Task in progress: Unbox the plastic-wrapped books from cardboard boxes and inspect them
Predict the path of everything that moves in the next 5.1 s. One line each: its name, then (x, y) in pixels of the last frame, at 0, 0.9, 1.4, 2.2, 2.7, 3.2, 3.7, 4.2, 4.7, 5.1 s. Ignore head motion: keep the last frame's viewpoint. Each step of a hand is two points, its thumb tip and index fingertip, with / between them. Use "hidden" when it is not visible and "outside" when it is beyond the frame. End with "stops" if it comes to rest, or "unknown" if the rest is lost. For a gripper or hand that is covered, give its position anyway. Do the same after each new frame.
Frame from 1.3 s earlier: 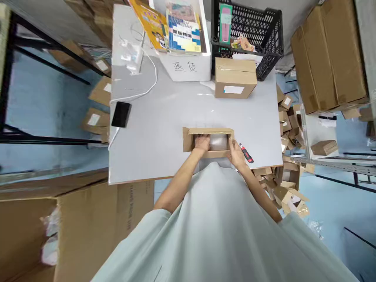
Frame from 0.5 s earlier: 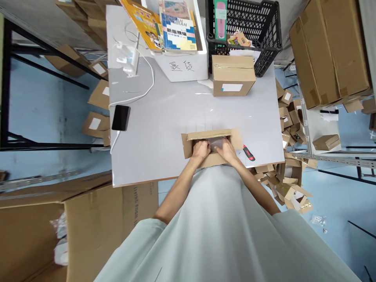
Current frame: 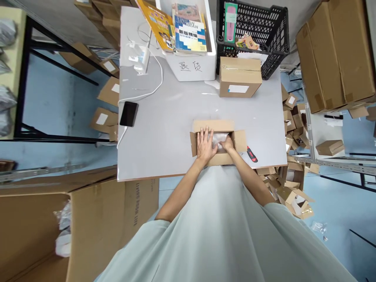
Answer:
open cardboard box: (216, 143) (208, 144) (208, 144) (208, 144) (234, 135) (277, 138) stops
tan plastic-wrapped book: hidden (209, 144) (186, 153) (176, 151) (178, 149) (178, 149) (178, 149) (178, 151) (197, 151) (214, 149)
white foam wrapping sheet: (219, 141) (209, 141) (186, 151) (176, 150) (178, 149) (178, 149) (178, 149) (177, 151) (197, 151) (214, 148)
left hand: (216, 145)/(212, 129) (196, 143)/(197, 138) (174, 152)/(177, 148) (184, 150)/(179, 142) (206, 135)/(205, 138) (263, 127)/(259, 129) (213, 139)/(211, 137) unknown
right hand: (219, 142)/(222, 136) (217, 147)/(224, 128) (190, 155)/(192, 147) (247, 146)/(254, 144) (254, 142)/(248, 144) (287, 154)/(279, 159) (251, 144)/(249, 138) (192, 153)/(193, 150) (202, 154)/(207, 152) (223, 152)/(224, 150)

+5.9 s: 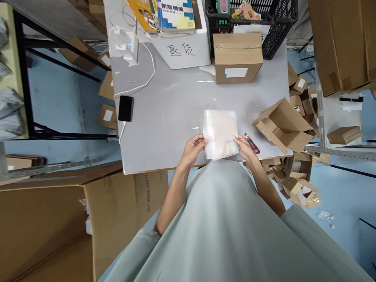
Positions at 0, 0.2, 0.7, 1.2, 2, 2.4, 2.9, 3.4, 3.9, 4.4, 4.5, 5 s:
tan plastic-wrapped book: (221, 136) (220, 138) (213, 129) (213, 140) (201, 141) (205, 138) (212, 133) (203, 136) (201, 137) (202, 138) (205, 142) (208, 145)
white foam wrapping sheet: (221, 135) (220, 137) (213, 127) (214, 138) (204, 138) (206, 136) (216, 131) (205, 132) (201, 134) (197, 133) (194, 134) (201, 135)
left hand: (208, 138)/(208, 138) (212, 140)/(211, 136) (214, 141)/(213, 138) (201, 141)/(198, 134) (189, 140)/(192, 139) (191, 134)/(199, 137) (199, 135)/(196, 130) (197, 136)/(198, 137) (198, 138)/(193, 133) (196, 136)/(198, 135) (195, 137)/(197, 135) (197, 133)/(204, 134)
right hand: (232, 135)/(229, 135) (232, 137)/(228, 136) (213, 145)/(217, 134) (224, 136)/(219, 135) (231, 131)/(233, 127) (213, 137)/(213, 136) (219, 135)/(221, 135) (209, 143)/(210, 134) (207, 141)/(206, 140) (208, 141)/(209, 133) (217, 130)/(218, 127) (218, 132)/(213, 137)

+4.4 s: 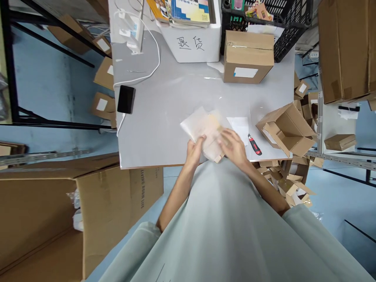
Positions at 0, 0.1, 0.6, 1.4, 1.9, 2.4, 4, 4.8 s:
tan plastic-wrapped book: (211, 137) (214, 141) (216, 145) (217, 143) (224, 142) hidden hidden (217, 139)
white foam wrapping sheet: (206, 132) (203, 132) (208, 134) (202, 139) (202, 137) (245, 145) (280, 132) (280, 132)
left hand: (206, 135)/(206, 134) (204, 136)/(205, 133) (204, 132)/(210, 133) (194, 133)/(195, 134) (196, 137)/(195, 133) (252, 135)/(249, 134) unknown
right hand: (217, 141)/(218, 133) (226, 130)/(225, 127) (226, 132)/(220, 137) (219, 141)/(216, 139) (228, 135)/(228, 133) (262, 133)/(247, 138) (246, 137)/(244, 135) (225, 141)/(229, 137)

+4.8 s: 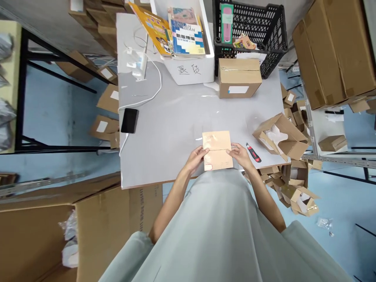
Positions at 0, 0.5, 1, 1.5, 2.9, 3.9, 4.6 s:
tan plastic-wrapped book: (217, 150) (203, 155) (202, 157) (204, 158) (225, 166) (215, 163) (231, 156)
left hand: (209, 149)/(210, 149) (196, 155)/(195, 155) (194, 157)/(194, 154) (193, 163)/(192, 159) (223, 166)/(215, 155) (209, 165)/(210, 156) (226, 171)/(222, 155)
right hand: (225, 152)/(229, 147) (210, 154)/(216, 156) (208, 160)/(214, 159) (214, 159)/(220, 156) (241, 170)/(231, 161) (225, 168)/(226, 161) (237, 156)/(230, 150)

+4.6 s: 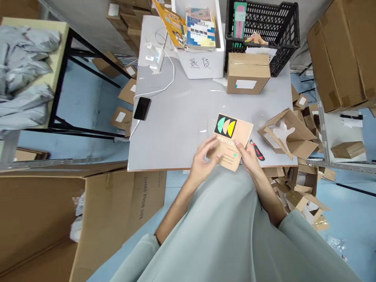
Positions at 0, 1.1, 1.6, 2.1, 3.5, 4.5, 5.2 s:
tan plastic-wrapped book: (230, 142) (227, 155) (226, 147) (229, 142) (217, 130) (200, 16) (200, 16)
left hand: (222, 154)/(220, 139) (217, 152)/(217, 150) (206, 141)/(215, 146) (211, 139)/(214, 139) (197, 124)/(204, 130) (169, 16)/(167, 20) (231, 138)/(228, 136)
right hand: (235, 140)/(230, 137) (235, 157)/(233, 152) (237, 142)/(230, 146) (238, 145)/(232, 148) (215, 123)/(215, 122) (196, 35)/(200, 37) (268, 159)/(267, 161)

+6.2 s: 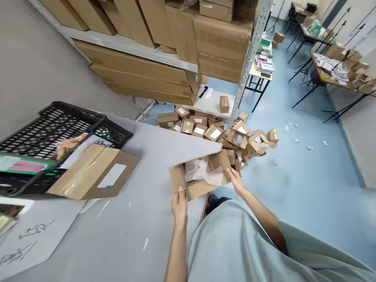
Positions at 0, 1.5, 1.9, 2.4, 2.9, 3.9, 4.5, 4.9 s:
open cardboard box: (201, 173) (259, 120) (254, 113) hidden hidden hidden hidden hidden
white foam wrapping sheet: (201, 171) (260, 112) hidden hidden hidden hidden hidden hidden

